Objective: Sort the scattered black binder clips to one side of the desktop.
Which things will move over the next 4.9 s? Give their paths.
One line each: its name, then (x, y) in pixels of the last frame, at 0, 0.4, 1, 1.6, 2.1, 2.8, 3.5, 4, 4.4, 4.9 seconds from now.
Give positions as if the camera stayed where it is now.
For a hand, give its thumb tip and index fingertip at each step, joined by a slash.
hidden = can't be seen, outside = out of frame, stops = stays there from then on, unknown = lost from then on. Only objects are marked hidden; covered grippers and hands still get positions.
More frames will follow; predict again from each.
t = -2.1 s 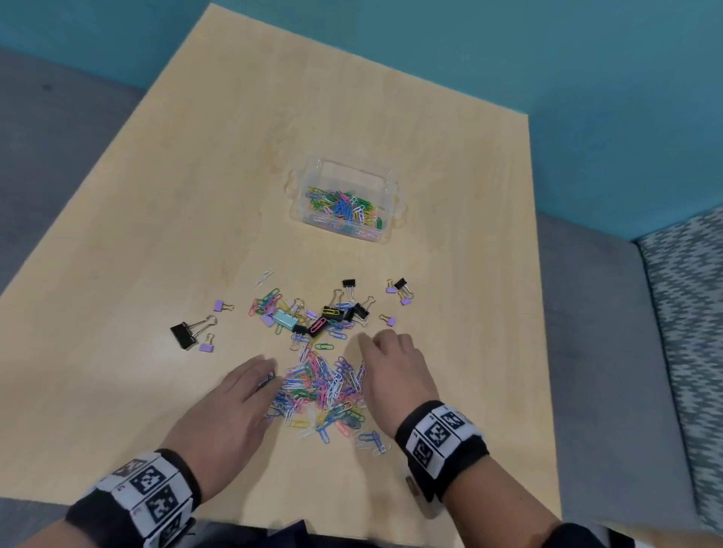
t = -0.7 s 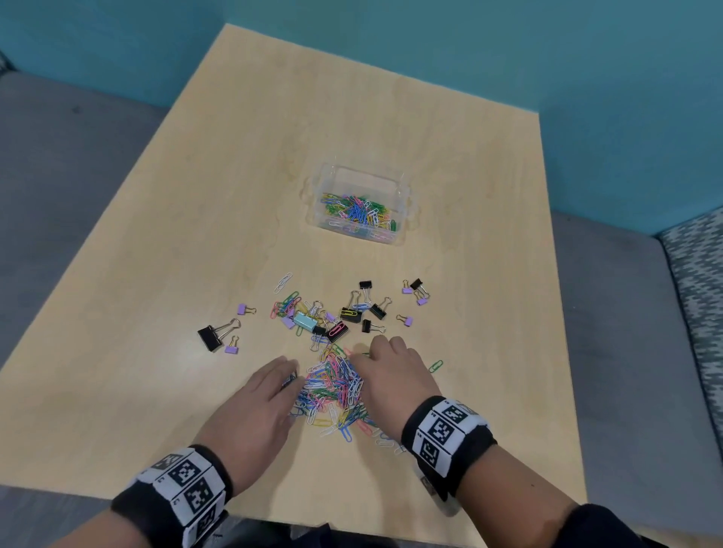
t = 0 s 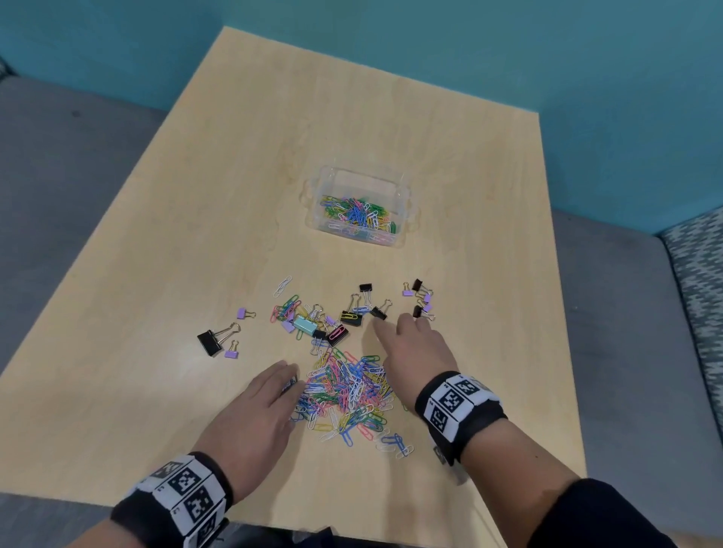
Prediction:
medium black binder clip: (337, 334) (337, 334) (337, 334) (337, 334) (333, 340) (338, 334) (338, 333) (351, 331) (374, 336) (386, 329)
small black binder clip: (378, 313) (394, 297) stops
small purple binder clip: (330, 321) (330, 321) (330, 321) (330, 321) (330, 321) (330, 321) (330, 321) (330, 321) (355, 335) (359, 334)
pile of colorful paper clips: (346, 390) (346, 390) (346, 390) (346, 390) (346, 390) (324, 395) stops
left hand: (286, 420)/(297, 390) (285, 421)/(296, 391) (287, 421)/(296, 391) (285, 420)/(295, 392) (284, 421)/(296, 391) (283, 389)/(308, 356) (258, 386)/(272, 369) (287, 375)/(312, 337) (276, 397)/(302, 362) (279, 397)/(309, 360)
right hand: (396, 358)/(380, 319) (386, 346)/(368, 307) (361, 340)/(355, 326) (360, 346)/(362, 346) (364, 355)/(346, 339) (356, 385)/(330, 346) (356, 380)/(334, 340) (361, 373)/(348, 337) (385, 374)/(381, 359) (382, 345)/(371, 327)

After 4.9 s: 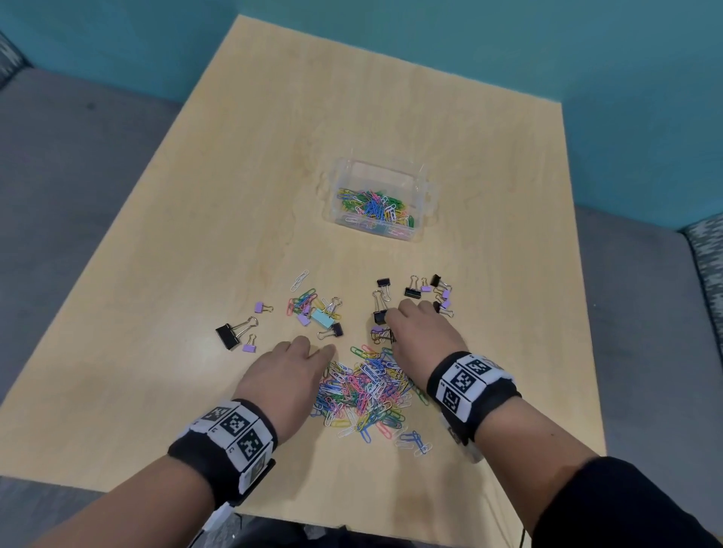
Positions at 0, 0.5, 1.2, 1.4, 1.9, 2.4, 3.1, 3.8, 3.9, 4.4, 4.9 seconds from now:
medium black binder clip: (405, 325) (417, 319) stops
small black binder clip: (337, 330) (337, 330) (337, 330) (338, 328) (368, 321) (375, 321) (384, 320) stops
light blue binder clip: (322, 319) (322, 319) (324, 318) (314, 315) (288, 306) (258, 315) stops
small purple binder clip: (303, 320) (303, 320) hidden hidden hidden (303, 314) (302, 332) (301, 350) (302, 350) (267, 334) (269, 334)
small purple binder clip: (377, 330) (372, 314) stops
pile of colorful paper clips: (363, 393) (363, 393) (363, 393) (363, 393) (363, 393) (363, 393) (363, 393) (363, 393) (363, 393) (295, 378) (383, 374)
left hand: (297, 391)/(326, 355) (343, 357)/(373, 314) (318, 339)/(310, 326) (320, 323)/(321, 317) (296, 310)/(283, 305) (284, 358)/(298, 331) (258, 368)/(278, 354) (258, 378)/(274, 357) (264, 391)/(288, 355) (252, 394)/(268, 364) (271, 401)/(275, 373)
right hand: (401, 341)/(389, 323) (421, 350)/(405, 328) (364, 362)/(355, 346) (350, 335)/(347, 330) (371, 328)/(376, 327) (348, 354)/(326, 305) (334, 350)/(305, 312) (340, 331)/(315, 300) (328, 308)/(301, 271) (328, 388)/(323, 344) (324, 449)/(318, 395)

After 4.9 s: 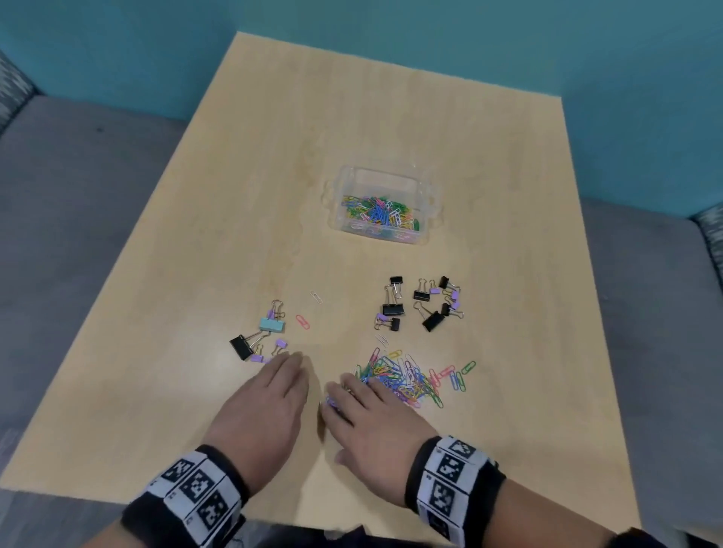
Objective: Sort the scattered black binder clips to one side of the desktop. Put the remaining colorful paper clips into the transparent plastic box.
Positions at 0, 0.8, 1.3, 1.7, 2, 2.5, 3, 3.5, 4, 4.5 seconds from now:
pile of colorful paper clips: (398, 380) (393, 398) (386, 395) (385, 394) (383, 392) (382, 385) (382, 390) stops
left hand: (287, 409)/(290, 382) (393, 377)/(383, 337) (369, 409)/(356, 376) (360, 447)/(361, 448) (358, 419)/(359, 389) (357, 390)/(366, 387) (361, 373)/(370, 371) (369, 287)/(367, 280) (377, 191)/(382, 177) (334, 391)/(322, 397)
right hand: (342, 455)/(333, 401) (407, 408)/(411, 365) (409, 419)/(412, 373) (429, 473)/(421, 468) (412, 416)/(412, 392) (413, 410)/(399, 388) (422, 387)/(416, 387) (437, 290)/(443, 286) (422, 197)/(417, 183) (438, 411)/(438, 411)

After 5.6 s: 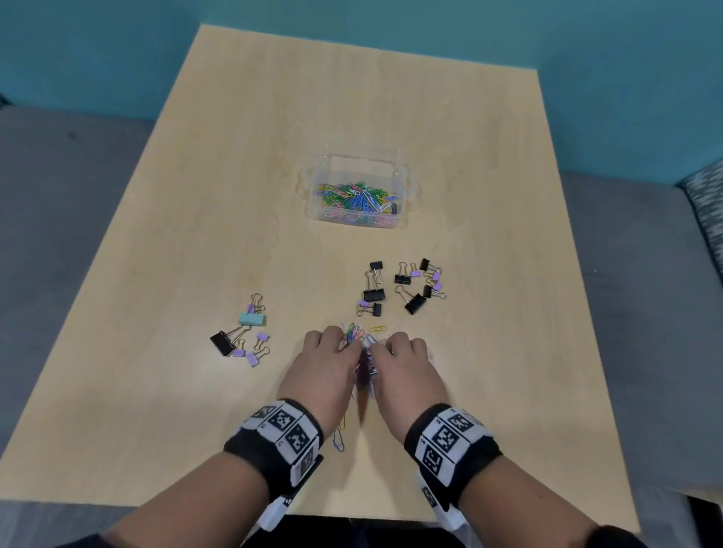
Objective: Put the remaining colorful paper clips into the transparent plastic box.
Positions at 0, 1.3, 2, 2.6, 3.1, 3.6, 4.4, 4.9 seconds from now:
left hand: (346, 381)/(356, 352) (333, 247)/(331, 241) (321, 226)/(320, 217) (349, 365)/(362, 341) (340, 422)/(337, 430) (320, 383)/(311, 372) (343, 350)/(352, 348) (333, 352)/(332, 348)
right hand: (383, 379)/(374, 358) (397, 251)/(408, 242) (400, 238)/(395, 234) (381, 380)/(373, 358) (412, 407)/(399, 407) (398, 381)/(397, 365) (393, 362)/(375, 352) (396, 359)/(397, 356)

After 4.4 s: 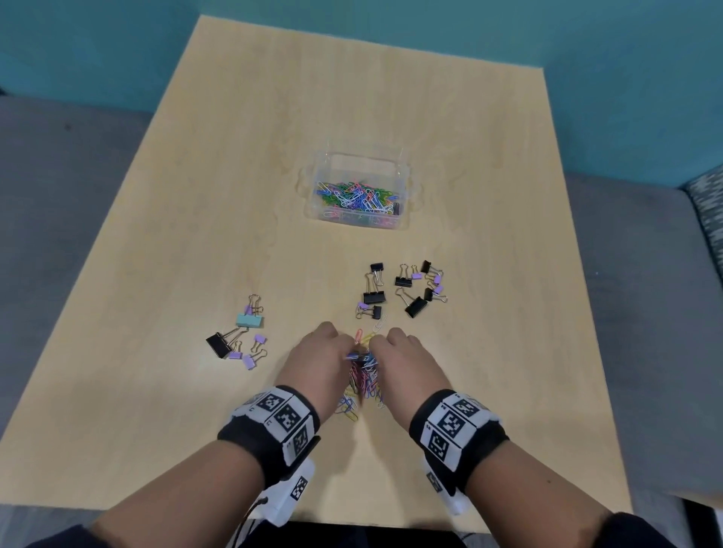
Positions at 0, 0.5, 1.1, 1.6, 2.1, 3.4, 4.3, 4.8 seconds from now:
left hand: (341, 354)/(351, 352) (331, 356)/(331, 352) (337, 195)/(336, 187) (319, 170)/(328, 158) (347, 365)/(361, 350) (342, 370)/(349, 361) (329, 365)/(330, 363) (340, 217)/(339, 207)
right hand: (393, 367)/(375, 356) (396, 364)/(397, 361) (400, 206)/(408, 195) (405, 175)/(404, 169) (380, 365)/(374, 341) (376, 372)/(373, 360) (397, 375)/(402, 373) (402, 231)/(415, 223)

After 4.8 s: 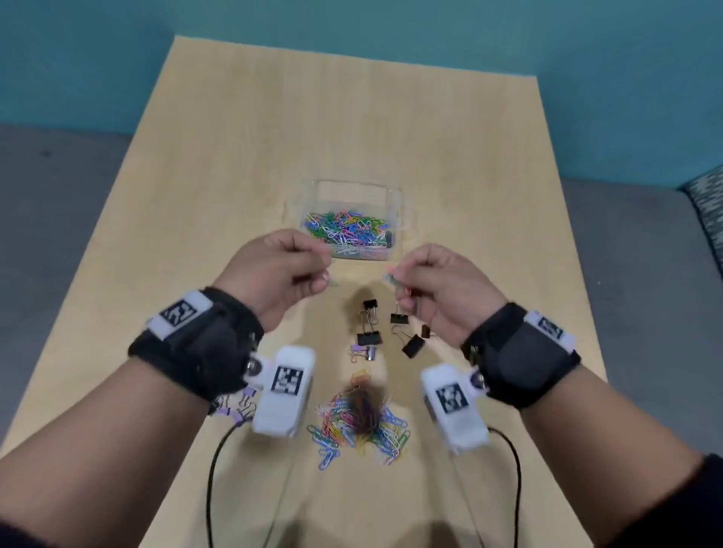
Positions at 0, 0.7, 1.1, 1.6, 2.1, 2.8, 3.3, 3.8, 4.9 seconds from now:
pile of colorful paper clips: (359, 420) (359, 420) (366, 435) (362, 433) (364, 412) (365, 423) (363, 414) (363, 414) (362, 434)
left hand: (326, 266)/(324, 257) (308, 241)/(324, 230) (346, 411)/(360, 387) (334, 480)/(340, 407) (347, 409)/(348, 402) (329, 408)/(332, 408) (323, 279)/(321, 270) (314, 230)/(316, 218) (322, 469)/(334, 425)
right hand: (394, 278)/(407, 271) (387, 251)/(384, 247) (389, 423)/(370, 392) (381, 469)/(381, 403) (386, 413)/(378, 405) (395, 404)/(402, 410) (394, 263)/(399, 264) (397, 211)/(398, 219) (389, 475)/(379, 430)

